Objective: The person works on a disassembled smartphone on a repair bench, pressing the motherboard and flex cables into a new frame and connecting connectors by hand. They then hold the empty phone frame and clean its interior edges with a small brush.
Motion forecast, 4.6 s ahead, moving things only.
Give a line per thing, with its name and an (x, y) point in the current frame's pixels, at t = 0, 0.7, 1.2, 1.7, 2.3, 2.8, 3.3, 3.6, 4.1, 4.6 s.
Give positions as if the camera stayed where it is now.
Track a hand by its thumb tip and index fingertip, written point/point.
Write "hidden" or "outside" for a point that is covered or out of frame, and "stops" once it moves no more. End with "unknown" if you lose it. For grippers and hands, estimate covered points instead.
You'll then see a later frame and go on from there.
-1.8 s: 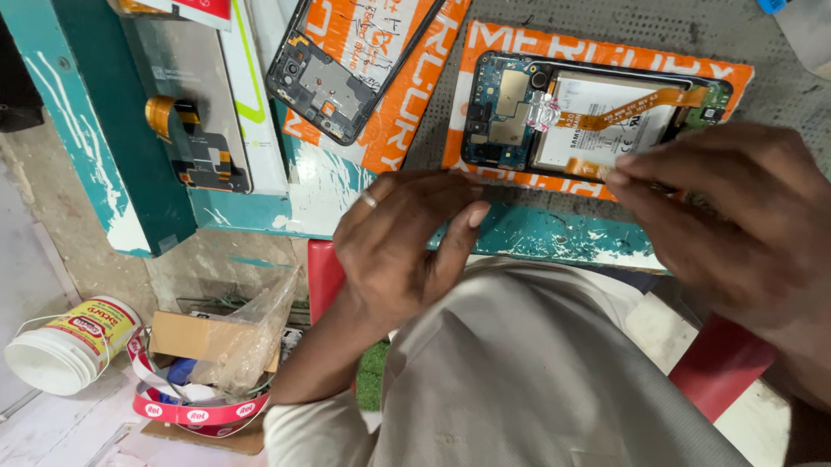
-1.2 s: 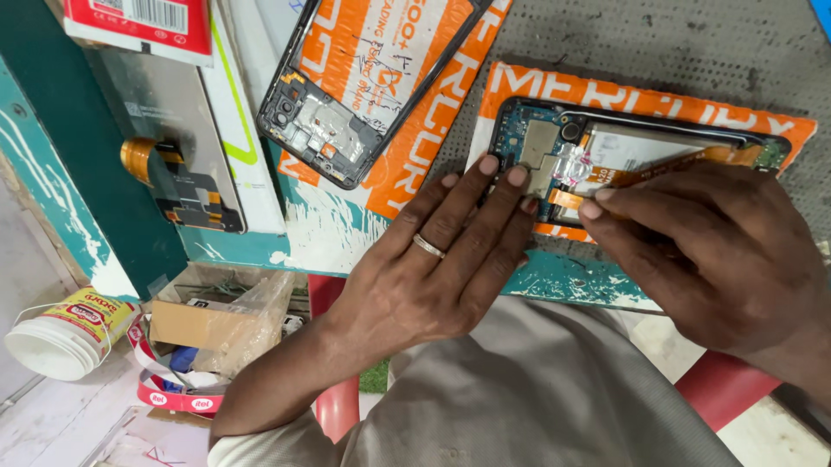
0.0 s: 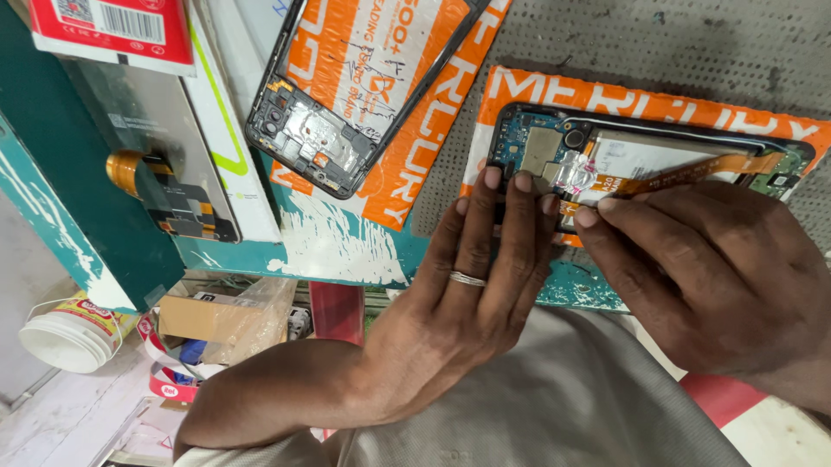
orange flex ribbon cable: (639, 215) (607, 225) hidden hidden (559, 225) hidden hidden hidden (555, 209) (571, 199)
left hand: (532, 256)/(542, 189) (488, 275)/(488, 203) (471, 271)/(476, 199) (453, 267)/(462, 199) (438, 262)/(442, 202) (434, 258)/(437, 204) (410, 259)/(423, 204) (410, 256)/(422, 203) (418, 253)/(437, 198) (432, 231)/(446, 183)
right hand: (604, 241)/(585, 211) (571, 233)/(523, 213) (540, 230)/(508, 200) (521, 250)/(507, 203) (520, 233)/(474, 202) (501, 225)/(467, 201) (468, 234)/(478, 214) (467, 229)/(461, 207) (489, 227)/(466, 202) (514, 231)/(496, 198)

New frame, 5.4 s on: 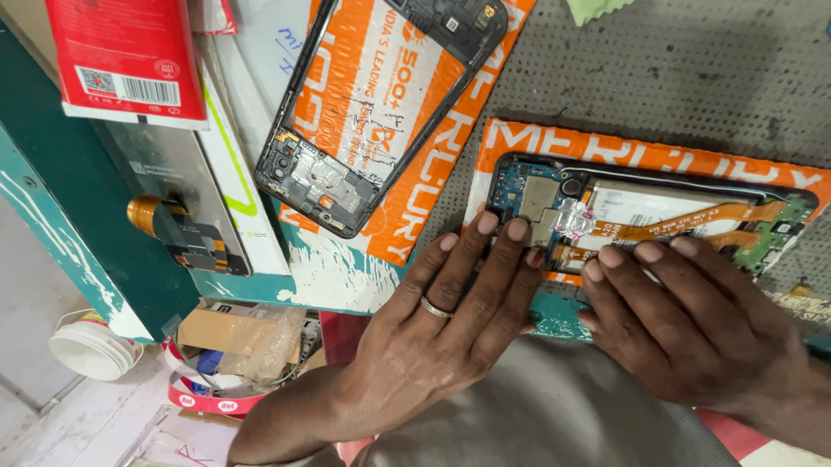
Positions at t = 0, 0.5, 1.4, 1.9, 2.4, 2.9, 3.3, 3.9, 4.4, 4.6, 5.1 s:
orange flex ribbon cable: (653, 257) (658, 254) (677, 253) (673, 249) (637, 256) (637, 256) (637, 256) (637, 256) (637, 256) (637, 256) (661, 260)
left hand: (525, 313)/(532, 249) (528, 313)/(550, 255) (542, 318)/(570, 252) (540, 307)/(573, 236) (600, 348)/(600, 268) (726, 330)/(807, 263) (786, 353)/outside (778, 305)/outside (774, 300)/outside (795, 324)/outside (778, 332)/outside
right hand: (587, 318)/(586, 270) (600, 328)/(599, 266) (596, 337)/(615, 258) (584, 329)/(613, 244) (626, 401)/(670, 329) (707, 369)/(820, 291) (784, 397)/outside (736, 348)/outside (780, 334)/outside outside outside

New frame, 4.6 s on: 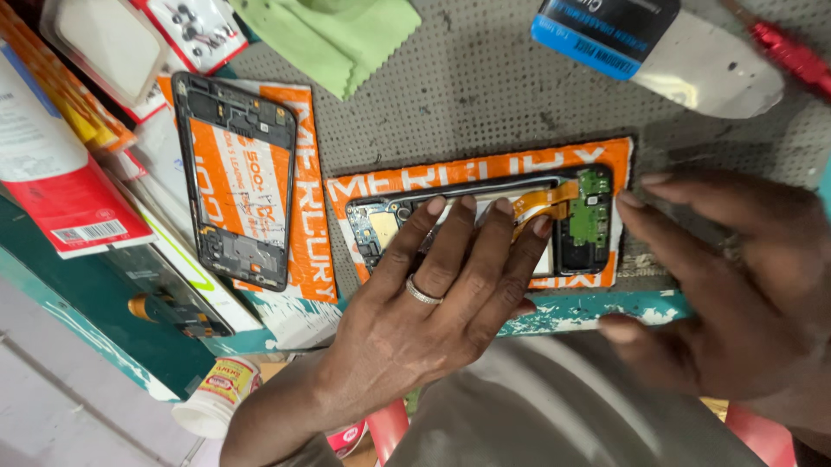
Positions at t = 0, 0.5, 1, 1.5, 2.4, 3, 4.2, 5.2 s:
open smartphone with battery and circuit boards: (483, 233) (483, 233) (483, 233) (483, 233) (482, 251) (487, 244) (475, 243) (475, 243)
orange Mercury padded packet: (483, 227) (483, 227) (483, 227) (483, 227) (482, 244) (487, 237) (475, 236) (475, 236)
left hand: (526, 291)/(533, 214) (501, 302)/(525, 245) (480, 315)/(522, 256) (482, 324)/(523, 252) (446, 341)/(388, 271) (433, 338)/(357, 268) (448, 369)/(446, 303) (516, 309)/(495, 217)
right hand: (583, 300)/(619, 199) (607, 271)/(579, 218) (576, 278)/(560, 244) (618, 291)/(566, 245) (610, 324)/(650, 261) (581, 324)/(604, 204) (523, 337)/(553, 252) (564, 258)/(557, 232)

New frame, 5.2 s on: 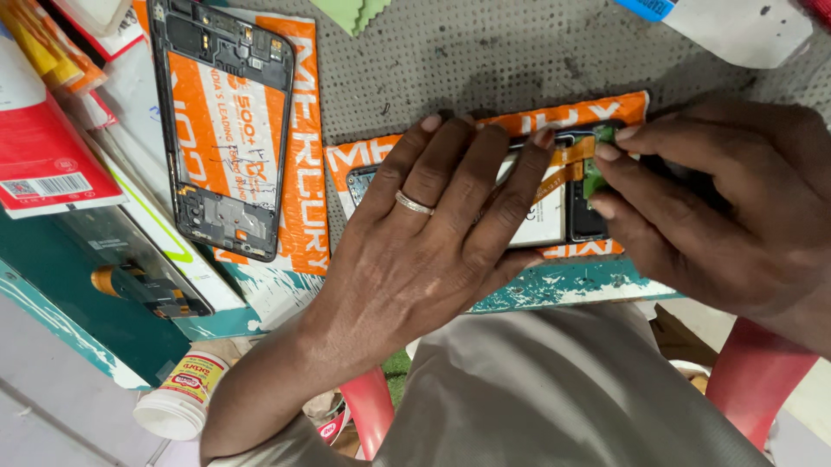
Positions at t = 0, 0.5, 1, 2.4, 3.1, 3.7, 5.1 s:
left hand: (548, 249)/(537, 130) (555, 209)/(563, 97) (539, 202)/(563, 100) (503, 212)/(540, 152) (504, 218)/(545, 156) (518, 259)/(557, 144) (527, 242)/(556, 134)
right hand: (603, 191)/(602, 155) (613, 176)/(630, 122) (589, 188)/(610, 128) (602, 158)/(613, 129) unknown

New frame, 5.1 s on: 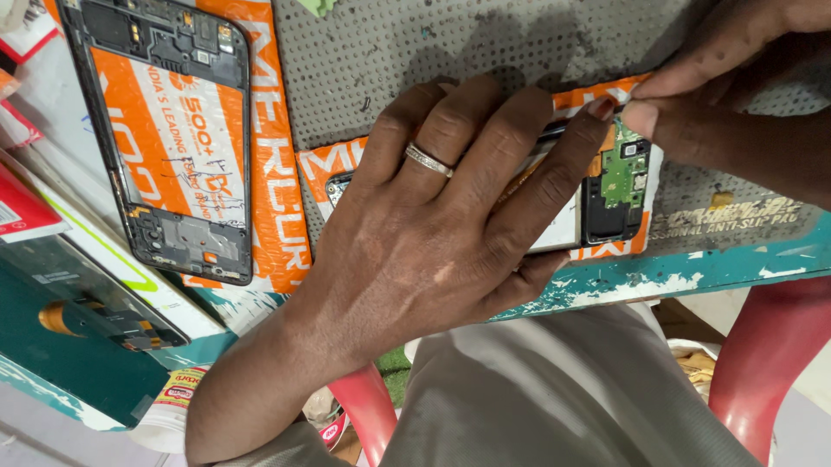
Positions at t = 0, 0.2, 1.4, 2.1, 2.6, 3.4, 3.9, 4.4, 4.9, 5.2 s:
left hand: (551, 254)/(591, 117) (551, 251)/(592, 114) (434, 341)/(372, 181) (498, 240)/(513, 91) (481, 188)/(498, 48) (475, 199)/(495, 50) (479, 205)/(506, 49) (478, 198)/(545, 54) (485, 182)/(527, 52) (537, 184)/(576, 17)
right hand: (643, 123)/(649, 96) (650, 122)/(655, 104) (621, 313)/(791, 52) (622, 108)/(623, 65) (574, 83)/(573, 45) (583, 79)/(587, 59) (598, 75)/(598, 56) (611, 81)/(595, 71) (693, 89)/(609, 1) (672, 213)/outside

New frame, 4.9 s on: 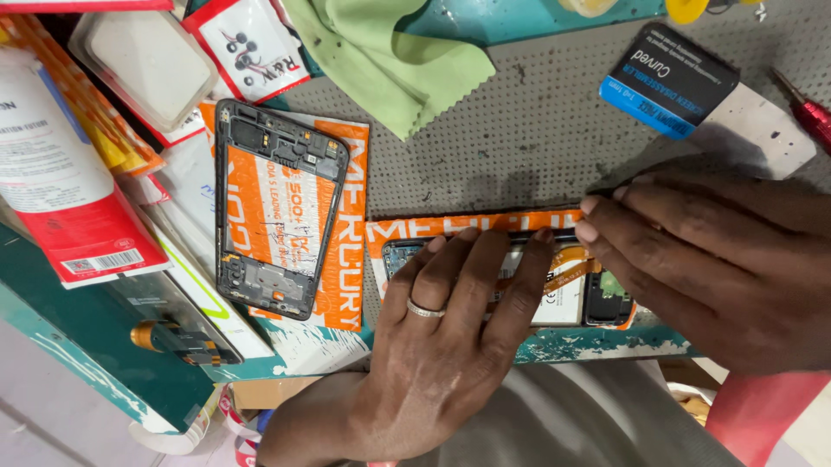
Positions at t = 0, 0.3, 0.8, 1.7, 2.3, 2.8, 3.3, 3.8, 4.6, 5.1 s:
left hand: (508, 301)/(540, 239) (542, 316)/(568, 239) (600, 255)/(587, 250) (682, 238)/(658, 232) (686, 245)/(694, 232) (682, 255)/(665, 246) (605, 254)/(614, 243) (655, 240)/(654, 228) (685, 227)/(694, 213) (688, 240)/(675, 213)
right hand: (638, 266)/(589, 216) (625, 337)/(617, 219) (648, 339)/(638, 243) (653, 342)/(693, 245) (650, 334)/(687, 251) (641, 338)/(652, 253) (641, 333)/(657, 246) (642, 334)/(653, 246) (638, 332)/(678, 241) (633, 325)/(652, 238)

